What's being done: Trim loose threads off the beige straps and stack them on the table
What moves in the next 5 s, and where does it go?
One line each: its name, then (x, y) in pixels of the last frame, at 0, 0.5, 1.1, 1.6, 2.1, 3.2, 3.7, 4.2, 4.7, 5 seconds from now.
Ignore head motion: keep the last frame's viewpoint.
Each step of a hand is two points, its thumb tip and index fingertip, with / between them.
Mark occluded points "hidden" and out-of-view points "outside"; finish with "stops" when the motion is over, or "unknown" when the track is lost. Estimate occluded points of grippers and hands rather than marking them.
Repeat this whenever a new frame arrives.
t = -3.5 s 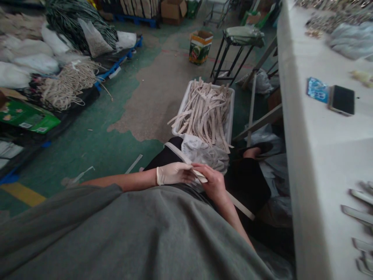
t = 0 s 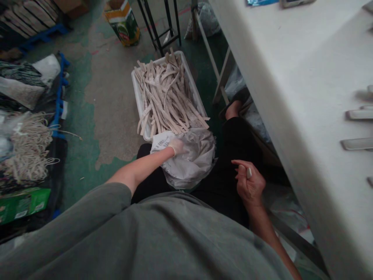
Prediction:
beige strap: (249, 173) (249, 172) (243, 216) (224, 156) (254, 228) (240, 222) (232, 211) (235, 208) (248, 240) (190, 164)
clear plastic sleeve: hidden (187, 133) (177, 178) (186, 174) (193, 177) (148, 127) (153, 149) (156, 153) (169, 175) (174, 190)
left hand: (186, 150)/(180, 147) (179, 140)/(179, 143) (180, 191)/(179, 185) (169, 199)/(166, 196) unknown
right hand: (240, 166)/(233, 163) (241, 166)/(233, 162) (176, 169)/(168, 172) (201, 155)/(197, 149) (294, 167)/(255, 146) (166, 172)/(171, 168) (174, 170)/(176, 174) (182, 173)/(182, 175) (179, 163)/(172, 179) (170, 169)/(178, 168)

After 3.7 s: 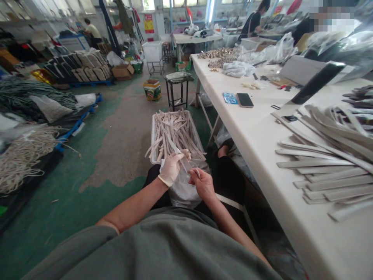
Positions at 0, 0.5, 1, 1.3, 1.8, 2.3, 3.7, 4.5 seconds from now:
beige strap: (227, 201) (229, 204) (238, 212) (201, 165) (230, 199) (229, 193) (224, 210) (223, 210)
clear plastic sleeve: (178, 154) (178, 158) (188, 169) (189, 182) (190, 176) (191, 177) (157, 171) (157, 173)
left hand: (184, 155)/(186, 152) (171, 141)/(173, 142) (186, 164)/(195, 163) (186, 176)/(194, 173) (193, 183)/(190, 184) (195, 191)/(194, 190) (167, 171)/(167, 176) (174, 176)/(173, 180)
right hand: (189, 170)/(188, 177) (192, 176)/(190, 182) (195, 163)/(188, 176) (190, 165)/(192, 169) (189, 168)/(192, 175) (192, 170)/(192, 174) (179, 188)/(181, 174) (174, 195)/(175, 176)

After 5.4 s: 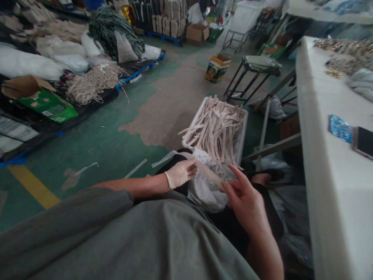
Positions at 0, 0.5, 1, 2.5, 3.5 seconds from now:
beige strap: (214, 177) (217, 178) (237, 192) (208, 190) (204, 182)
clear plastic sleeve: (175, 155) (184, 151) (192, 154) (191, 167) (192, 165)
left hand: (200, 161)/(197, 165) (203, 161)/(200, 165) (199, 156)/(199, 159) (193, 167)/(197, 176) (203, 180)/(205, 184)
right hand: (218, 179)/(223, 163) (222, 182)/(225, 168) (250, 213)/(251, 202) (227, 200)/(220, 200) (209, 192)/(206, 190)

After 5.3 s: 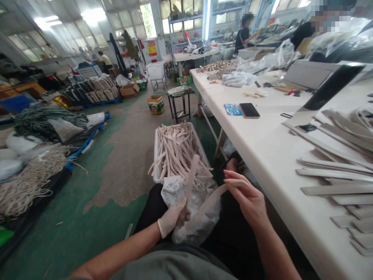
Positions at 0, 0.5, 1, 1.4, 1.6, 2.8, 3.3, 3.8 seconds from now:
beige strap: (192, 222) (181, 165) hidden hidden hidden hidden hidden hidden
clear plastic sleeve: (190, 187) (174, 156) hidden hidden hidden hidden hidden hidden
clear plastic sleeve: hidden hidden hidden hidden hidden (190, 187) (179, 190) (190, 208)
left hand: (188, 201)/(190, 211) (171, 137)/(175, 142) unknown
right hand: (230, 185)/(226, 182) (218, 187)/(214, 181) (213, 187)/(211, 183) (206, 193)/(204, 190) (206, 191)/(203, 190) (190, 191)/(189, 194) (177, 203)/(172, 196) (198, 184)/(190, 183)

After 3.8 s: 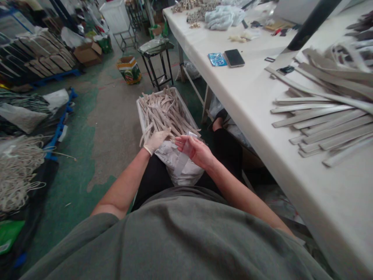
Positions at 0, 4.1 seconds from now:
clear plastic sleeve: (184, 158) (253, 87)
left hand: (171, 128)/(174, 137) (178, 158)/(179, 154)
right hand: (188, 137)/(180, 138) (307, 91)/(276, 115)

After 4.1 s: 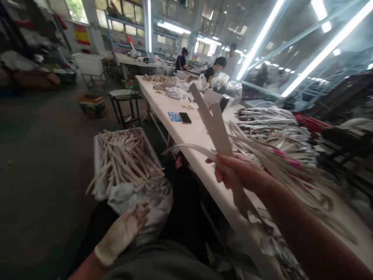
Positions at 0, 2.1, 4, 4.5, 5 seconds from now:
clear plastic sleeve: (192, 147) hidden hidden hidden (137, 193)
bunch of beige straps: (227, 159) hidden hidden hidden (158, 192)
left hand: (136, 206)/(138, 201) (118, 194)/(121, 193) unknown

